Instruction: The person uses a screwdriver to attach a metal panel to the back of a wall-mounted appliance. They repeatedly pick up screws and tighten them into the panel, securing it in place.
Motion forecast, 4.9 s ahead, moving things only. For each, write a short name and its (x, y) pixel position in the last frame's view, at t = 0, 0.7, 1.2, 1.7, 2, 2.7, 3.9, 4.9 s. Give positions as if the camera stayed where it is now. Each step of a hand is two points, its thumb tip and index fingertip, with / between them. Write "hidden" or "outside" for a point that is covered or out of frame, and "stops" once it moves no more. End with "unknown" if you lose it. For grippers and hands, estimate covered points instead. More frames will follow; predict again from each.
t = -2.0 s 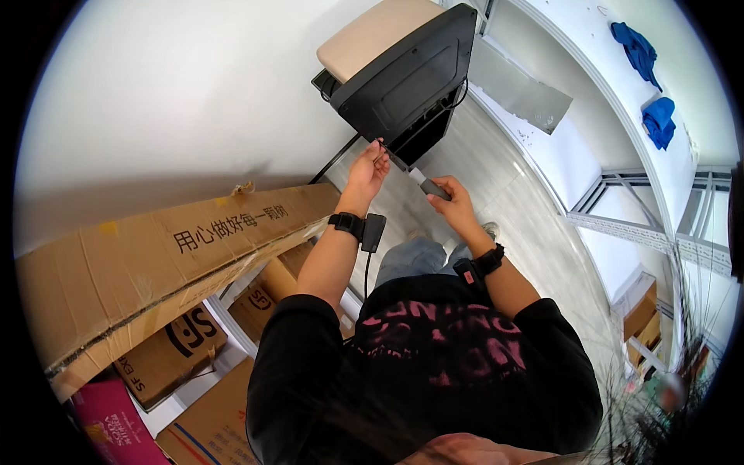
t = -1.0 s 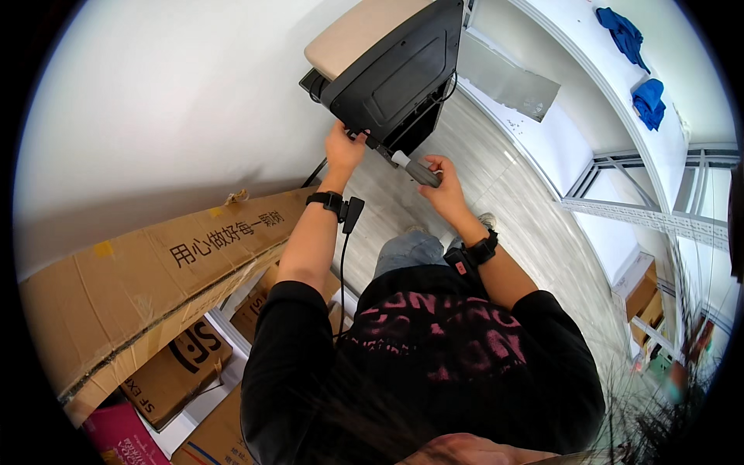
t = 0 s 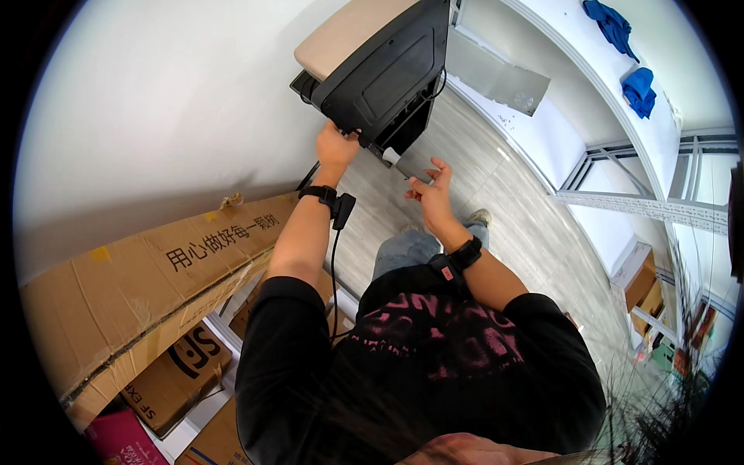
grey-handled screwdriver: (394, 158) (393, 158) (393, 157) (390, 160) (394, 160) (391, 158) (388, 157) (503, 150)
right hand: (424, 166)/(430, 161) (421, 167)/(427, 162) (414, 171)/(420, 162) (419, 167)/(415, 168) (425, 165)/(418, 171) (416, 169)/(422, 161) (407, 174)/(411, 171) (522, 175)/(513, 172)

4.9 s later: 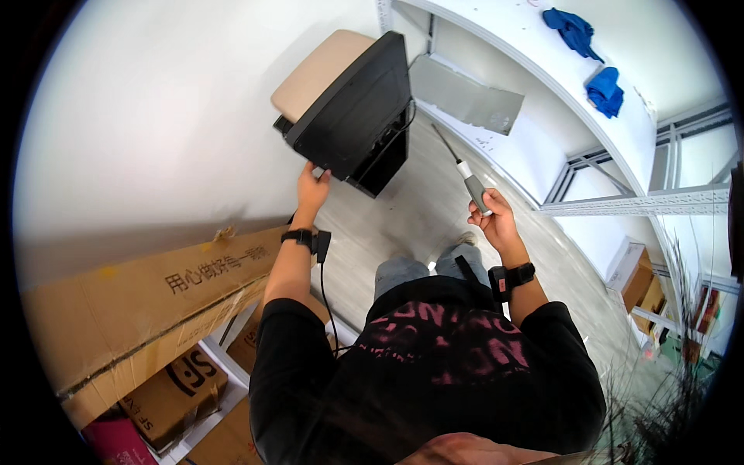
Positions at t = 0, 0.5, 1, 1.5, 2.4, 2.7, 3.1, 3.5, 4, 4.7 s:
grey-handled screwdriver: (465, 171) (480, 173) (444, 163) (443, 145) (451, 154) (448, 151) (441, 143) (446, 134) (431, 118) (423, 120)
vented sheet-metal panel: (465, 95) (465, 95) (465, 95) (465, 95) (465, 99) (468, 99) (471, 94) (478, 90) (476, 104) (463, 122)
left hand: (329, 173)/(319, 165) (397, 194)/(397, 194) (443, 161)/(448, 164) (441, 144)/(446, 147) (459, 154)/(457, 155) (455, 152)/(454, 152) (449, 143)/(447, 142) (452, 134)/(451, 134) (440, 115)/(435, 112) (431, 116)/(426, 115)
right hand: (485, 192)/(477, 190) (486, 190)/(479, 181) (451, 177)/(448, 166) (450, 155)/(449, 151) (497, 122)/(495, 123) (498, 117)/(496, 115) (506, 100)/(502, 100) (516, 78)/(514, 78) (516, 82)/(516, 82) (508, 90)/(507, 87)

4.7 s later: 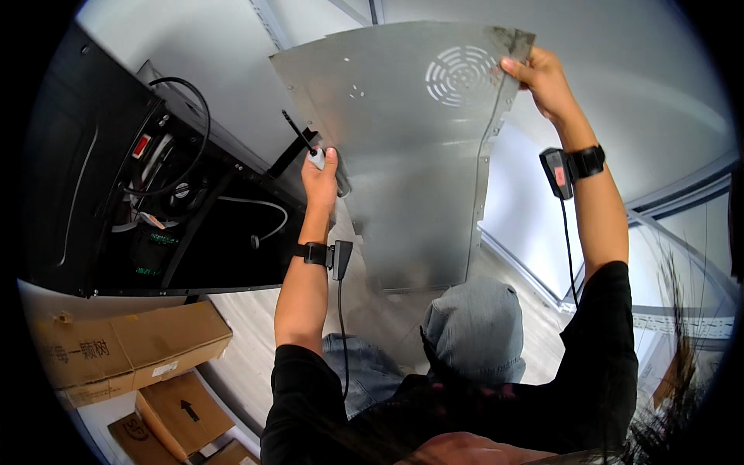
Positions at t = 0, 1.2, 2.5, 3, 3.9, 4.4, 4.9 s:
grey-handled screwdriver: (317, 158) (309, 185) (248, 265) (221, 325) (233, 318) (221, 313) (209, 305)
vented sheet-metal panel: (409, 157) (384, 167) (329, 187) (294, 250) (290, 255) (289, 247) (279, 229)
left hand: (331, 149)/(328, 147) (324, 169)/(320, 180) (257, 244)/(253, 256) (225, 310)/(226, 312) (233, 305)/(231, 301) (223, 300)/(222, 297) (209, 288)/(213, 291)
right hand: (502, 63)/(498, 59) (480, 195)/(481, 193) (450, 99)/(445, 94) (367, 130)/(337, 126) (283, 160)/(296, 166) (281, 153)/(292, 161) (268, 128)/(279, 135)

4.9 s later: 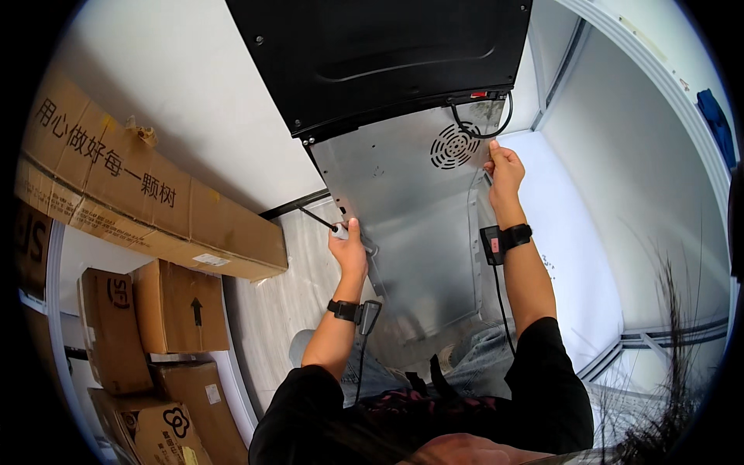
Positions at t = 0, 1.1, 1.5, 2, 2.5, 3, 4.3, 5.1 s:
grey-handled screwdriver: (339, 232) (337, 229) (337, 219) (333, 219) (327, 217) (326, 215) (319, 219) (324, 220)
vented sheet-metal panel: (416, 212) (415, 210) (410, 203) (410, 204) (406, 202) (409, 195) (401, 197) (408, 198)
left hand: (353, 219)/(351, 224) (352, 217)/(349, 222) (351, 208)/(347, 212) (348, 204)/(341, 214) (348, 201)/(336, 215) (344, 201)/(334, 205) (334, 205)/(329, 211) (339, 204)/(331, 211)
right hand: (493, 143)/(492, 151) (493, 141)/(494, 152) (491, 139)/(492, 147) (490, 138)/(492, 147) (490, 138)/(490, 146) (487, 139)/(488, 149) (478, 126)/(487, 127) (482, 123)/(493, 130)

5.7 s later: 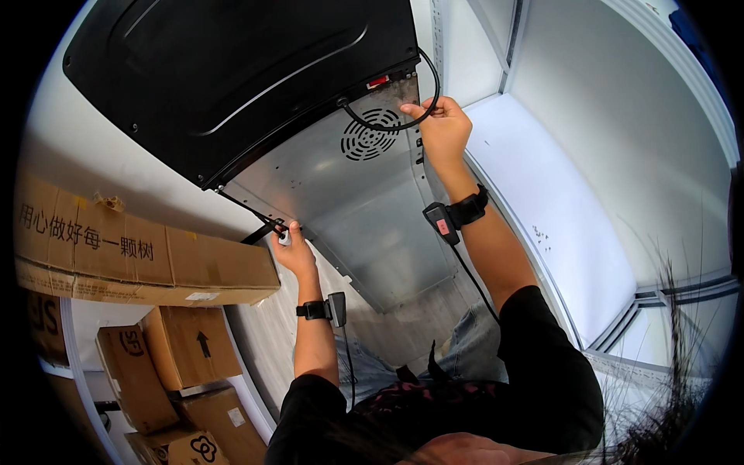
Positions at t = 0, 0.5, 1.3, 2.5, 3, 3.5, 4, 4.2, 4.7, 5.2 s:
grey-handled screwdriver: (284, 237) (284, 238) (293, 239) (295, 236) (301, 231) (295, 235) stops
left hand: (293, 222)/(287, 228) (292, 221)/(287, 227) (294, 219)/(288, 218) (303, 214)/(291, 218) (306, 209)/(297, 215) (298, 213)/(291, 218) stops
right hand: (406, 105)/(423, 109) (405, 106)/(423, 109) (405, 104)/(422, 102) (410, 105)/(424, 105) (419, 105)/(433, 103) (416, 116)/(423, 104) (426, 120)/(427, 117) (420, 117)/(421, 113) (421, 116)/(423, 111) (410, 123)/(410, 118)

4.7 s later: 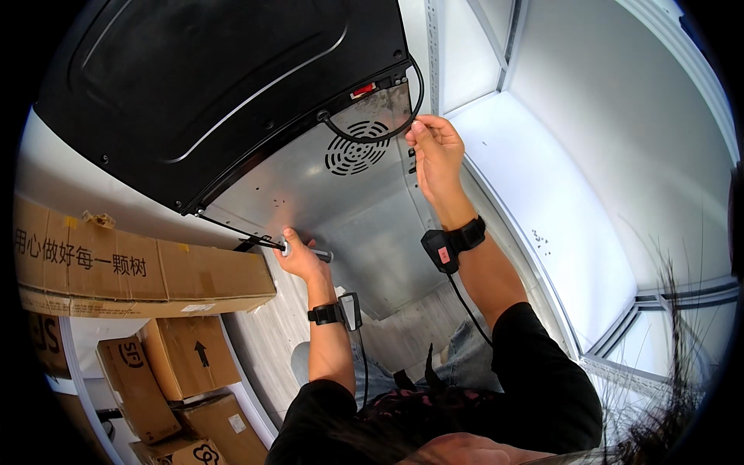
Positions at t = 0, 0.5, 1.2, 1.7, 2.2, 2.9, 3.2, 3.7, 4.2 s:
right hand: (415, 124)/(417, 118) (403, 131)/(404, 126) (410, 122)/(411, 115) (406, 117)/(408, 112) (406, 114)/(409, 111) stops

